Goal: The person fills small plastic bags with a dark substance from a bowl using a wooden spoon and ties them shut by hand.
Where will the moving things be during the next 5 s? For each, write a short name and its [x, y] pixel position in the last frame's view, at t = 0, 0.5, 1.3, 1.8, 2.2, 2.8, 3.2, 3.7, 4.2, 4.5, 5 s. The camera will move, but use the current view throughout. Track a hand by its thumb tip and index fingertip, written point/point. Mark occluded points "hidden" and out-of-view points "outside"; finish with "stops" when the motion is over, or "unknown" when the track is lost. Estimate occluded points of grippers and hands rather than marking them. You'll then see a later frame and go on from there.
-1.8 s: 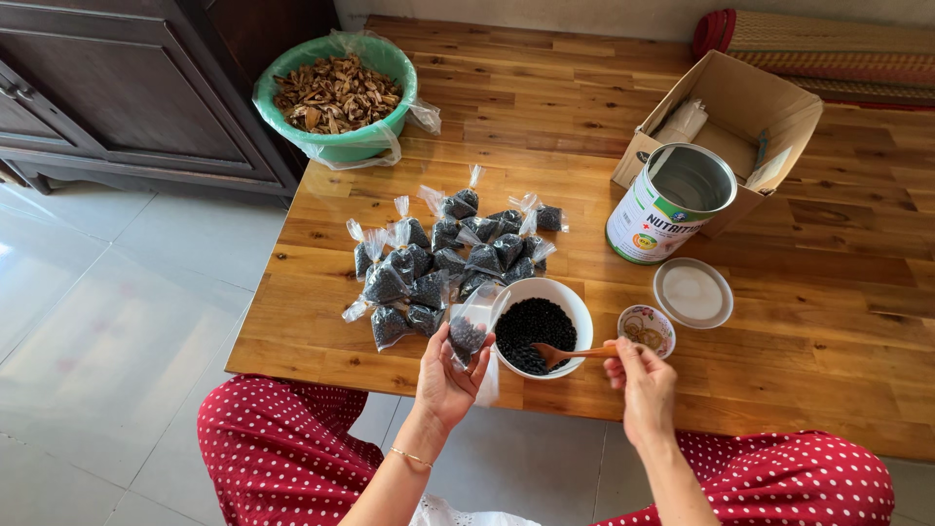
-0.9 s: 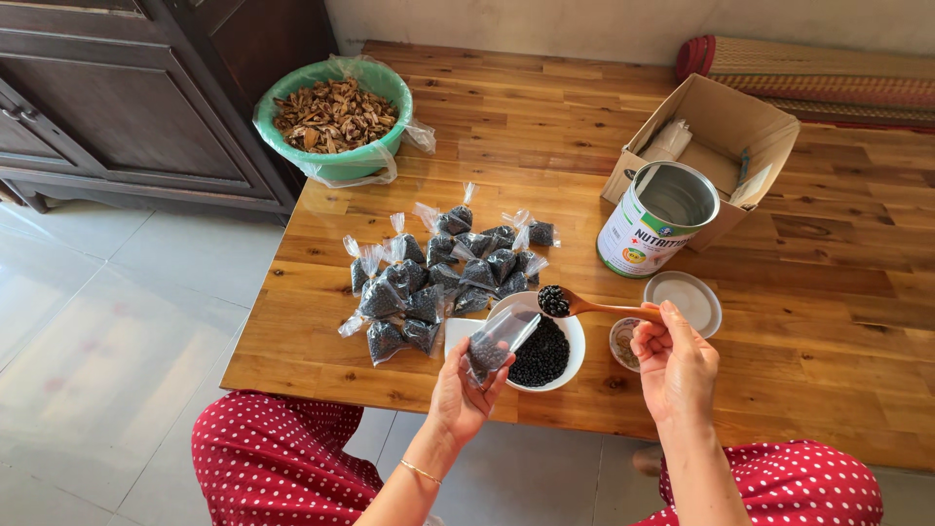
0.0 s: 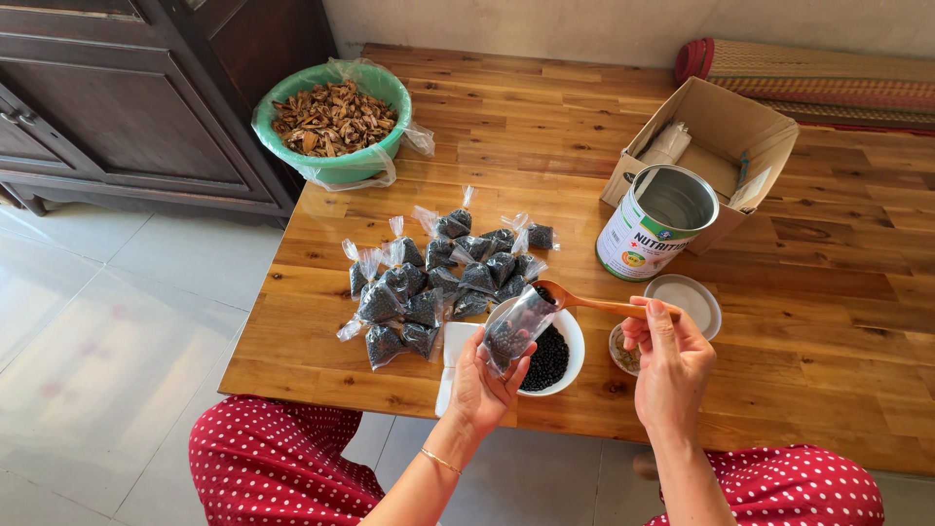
wooden spoon: [590, 302] [617, 290] [548, 347] stops
small plastic bag of black beans: [513, 332] [500, 319] [490, 336] [517, 322] [516, 317] [509, 318] [512, 330] [519, 326] [529, 366] [535, 355] [542, 340]
thin rubber band: hidden hidden hidden hidden [555, 351] hidden hidden hidden [571, 364] [570, 295] [548, 314]
left hand: [480, 328]/[510, 325] [476, 315]/[506, 318] [469, 330]/[496, 332] [498, 318]/[519, 314] [490, 308]/[515, 306] [482, 314]/[506, 314] [484, 322]/[512, 321] [543, 324]/[538, 308] [538, 330]/[541, 330] [568, 270]/[569, 272] [546, 313]/[543, 318]
right hand: [656, 306]/[638, 302] [693, 326]/[679, 315] [624, 350]/[627, 346] [601, 338]/[592, 338] [567, 345]/[560, 350] [581, 332]/[557, 332] [527, 312]/[526, 299] [526, 315]/[522, 307] [592, 320]/[541, 327] [582, 337]/[556, 318] [564, 323]/[548, 307]

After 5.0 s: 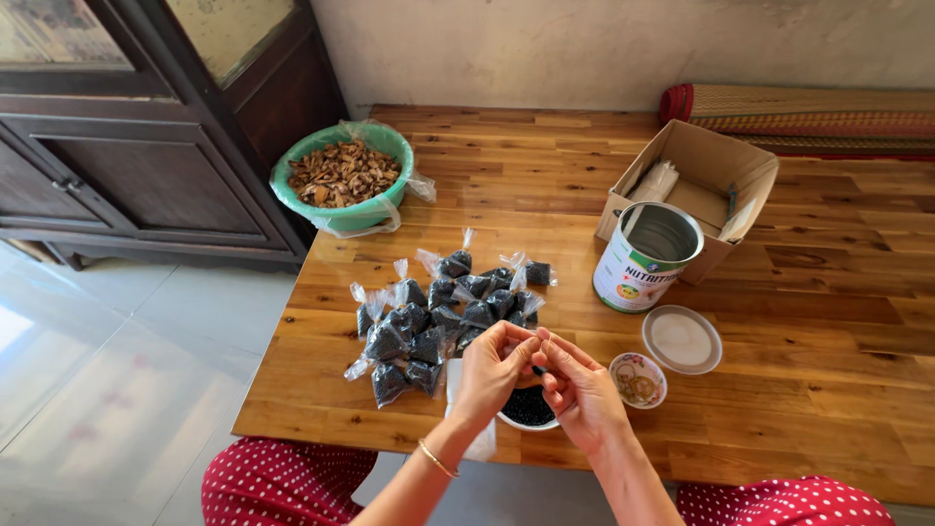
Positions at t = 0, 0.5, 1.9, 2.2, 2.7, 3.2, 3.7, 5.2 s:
small plastic bag of black beans: [535, 365] [525, 389] [446, 316] [436, 323] stops
small plastic bag of black beans: hidden hidden hidden hidden [461, 411] [485, 387] [502, 404] [505, 408]
thin rubber band: [539, 340] [524, 364] hidden hidden hidden hidden hidden hidden
left hand: [537, 339]/[535, 344] [514, 353]/[516, 352] [467, 313]/[452, 295] [432, 352]/[418, 336] [440, 426]/[450, 408] [473, 426]/[468, 409] [502, 440]/[514, 391] [514, 437]/[504, 397]
right hand: [554, 348]/[540, 333] [539, 368]/[534, 370] [561, 333]/[557, 326] [467, 438]/[468, 421] [474, 406]/[478, 414] [496, 393]/[498, 388] [491, 455]/[482, 433] [525, 392]/[517, 394]

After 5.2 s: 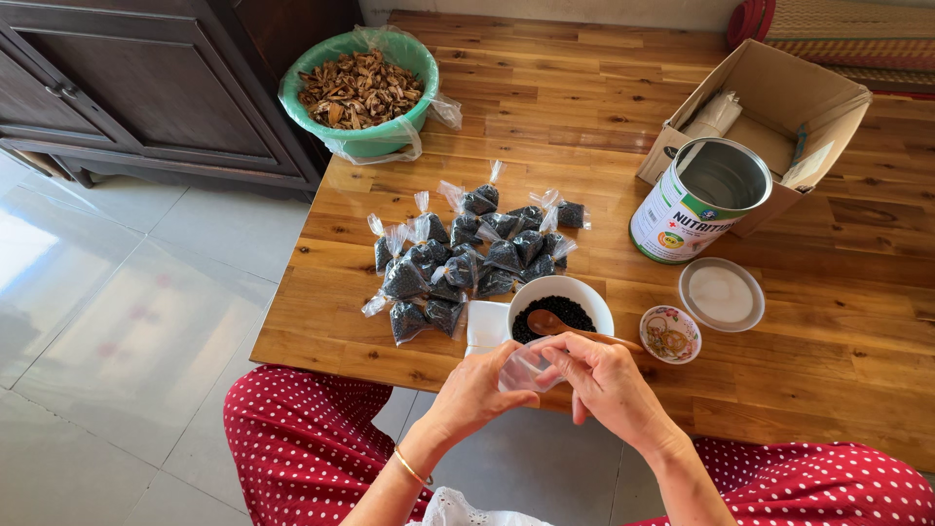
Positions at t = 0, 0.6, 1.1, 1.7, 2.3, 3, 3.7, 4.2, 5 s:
wooden spoon: [571, 330] [571, 330] [571, 330] [571, 330] [571, 330] [541, 354] [535, 343] [502, 358] [464, 343]
small plastic bag of black beans: [529, 370] [525, 355] [520, 350] [523, 351] [495, 339] [498, 336] [502, 334] [501, 338] [478, 354]
left hand: [536, 400]/[527, 358] [503, 359]/[512, 363] [496, 355]/[505, 360] [523, 354]/[525, 326] [512, 349]/[502, 317] [517, 350]/[495, 318] [518, 349]/[499, 317] [517, 349]/[497, 316] [505, 370]/[471, 321]
right hand: [552, 356]/[543, 357] [586, 342]/[555, 345] [573, 355]/[547, 335] [564, 338]/[517, 353] [619, 343]/[620, 339] [580, 373]/[581, 363] [607, 362]/[592, 358] [563, 371]/[559, 358] [511, 326]/[513, 326]

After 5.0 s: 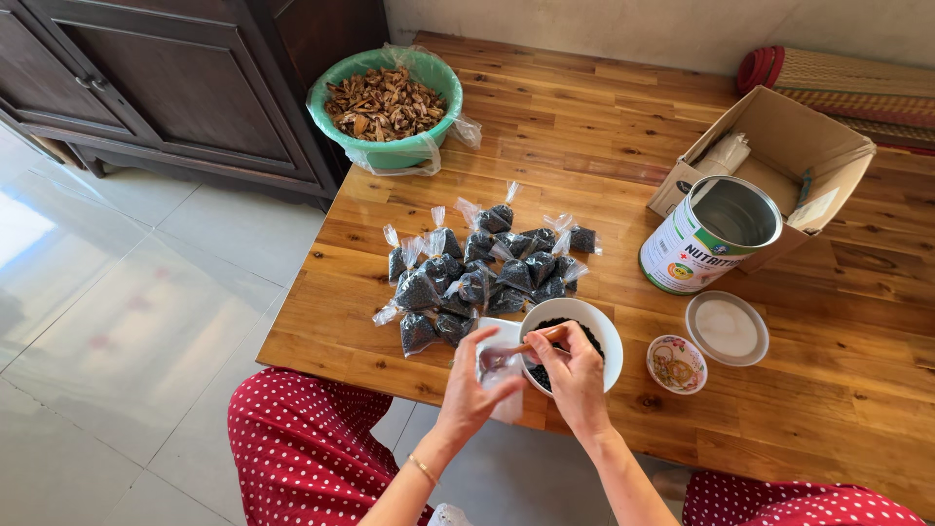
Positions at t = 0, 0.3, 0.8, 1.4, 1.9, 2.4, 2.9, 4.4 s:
wooden spoon: [523, 348] [548, 349] [632, 353] [609, 369] [664, 342] [665, 357] [620, 365] [663, 340]
small plastic bag of black beans: [498, 364] [502, 368] [505, 369] [503, 351] [522, 352] [530, 350] [511, 344] [539, 347]
left hand: [525, 381]/[493, 330] [458, 345]/[487, 349] [470, 349]/[486, 355] [466, 336]/[483, 341] [485, 334]/[501, 339] [495, 333]/[513, 337] [467, 330]/[494, 332] [504, 330]/[527, 330]
right hand: [534, 338]/[534, 339] [578, 334]/[567, 332] [668, 349]/[662, 355] [642, 363]/[637, 369] [692, 325]/[688, 334] [643, 343]/[633, 339] [655, 366]/[643, 363] [690, 336]/[670, 332]

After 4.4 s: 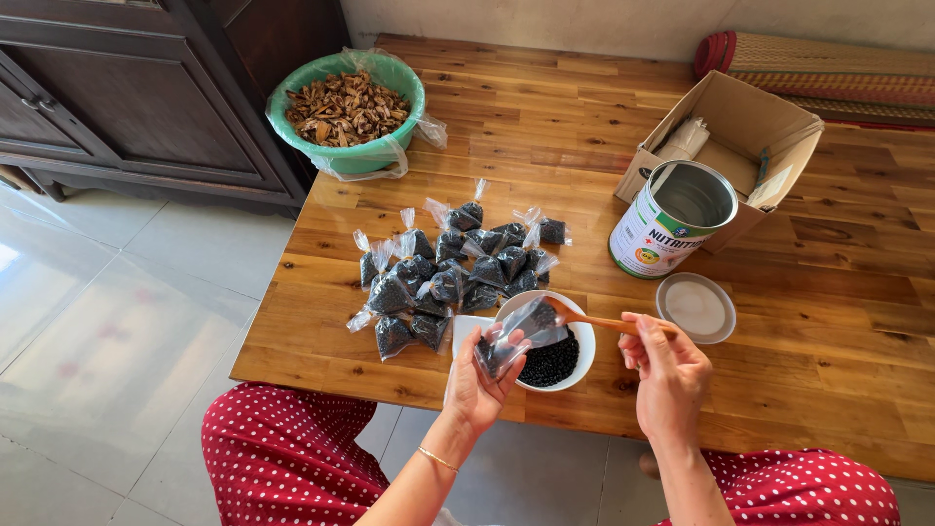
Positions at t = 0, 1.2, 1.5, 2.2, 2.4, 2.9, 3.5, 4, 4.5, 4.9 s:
wooden spoon: [593, 320] [559, 367] [588, 346] [603, 321] [593, 348] [561, 362] [597, 319] [595, 329] [554, 362] [585, 345]
small plastic bag of black beans: [511, 342] [476, 338] [480, 340] [486, 342] [478, 339] [472, 338] [506, 342] [478, 337] [471, 336] [478, 340]
left hand: [475, 328]/[498, 326] [427, 324]/[460, 317] [434, 325]/[465, 321] [448, 329]/[473, 321] [440, 327]/[465, 322] [431, 327]/[457, 319] [466, 328]/[493, 323] [442, 325]/[465, 319] stops
right hand: [649, 318]/[632, 316] [610, 362]/[596, 363] [647, 349]/[631, 351] [656, 326]/[640, 321] [635, 348]/[624, 345] [614, 361]/[601, 363] [665, 321]/[647, 320] [638, 337]/[627, 332] [599, 364]/[585, 364] [642, 354]/[627, 354]

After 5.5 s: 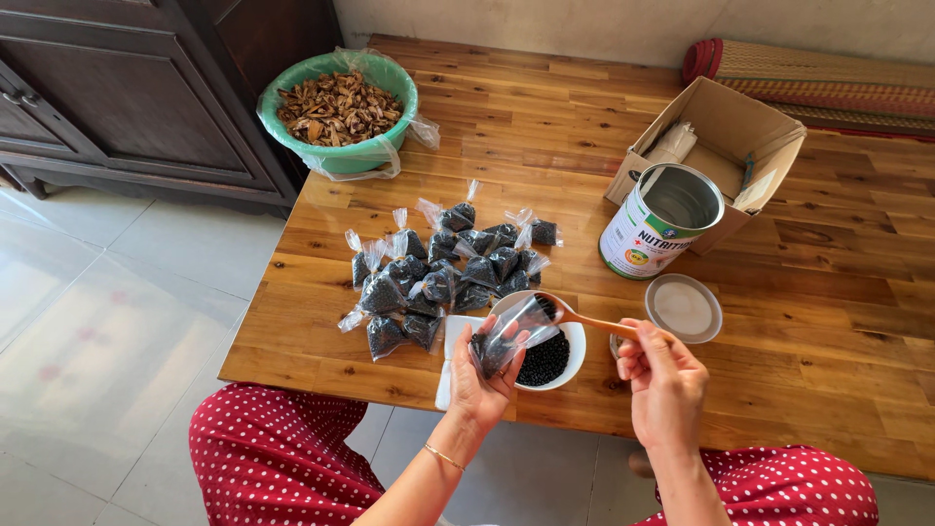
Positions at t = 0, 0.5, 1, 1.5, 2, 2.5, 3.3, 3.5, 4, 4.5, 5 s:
wooden spoon: [592, 321] [582, 325] [539, 345] [568, 352] [596, 306] [591, 309] [554, 362] [564, 352] [580, 311] [557, 349] hidden
small plastic bag of black beans: [503, 339] [468, 334] [458, 332] [468, 337] [502, 338] [486, 333] [472, 330] [474, 334] [496, 338] [497, 334] [523, 334]
left hand: [466, 326]/[491, 320] [430, 324]/[455, 313] [422, 324]/[444, 313] [429, 325]/[453, 316] [465, 323]/[490, 317] [455, 324]/[477, 313] [439, 323]/[464, 307] [438, 324]/[464, 311] [459, 326]/[487, 315] [462, 324]/[488, 310] [482, 323]/[510, 313]
right hand: [652, 325]/[634, 323] [619, 333]/[610, 327] [581, 340]/[569, 342] [620, 351]/[605, 354] [662, 309]/[643, 312] [648, 321]/[632, 316] [602, 355]/[588, 359] [615, 352]/[602, 355] [646, 315]/[625, 313] [596, 351]/[592, 353] [527, 324]/[535, 297]

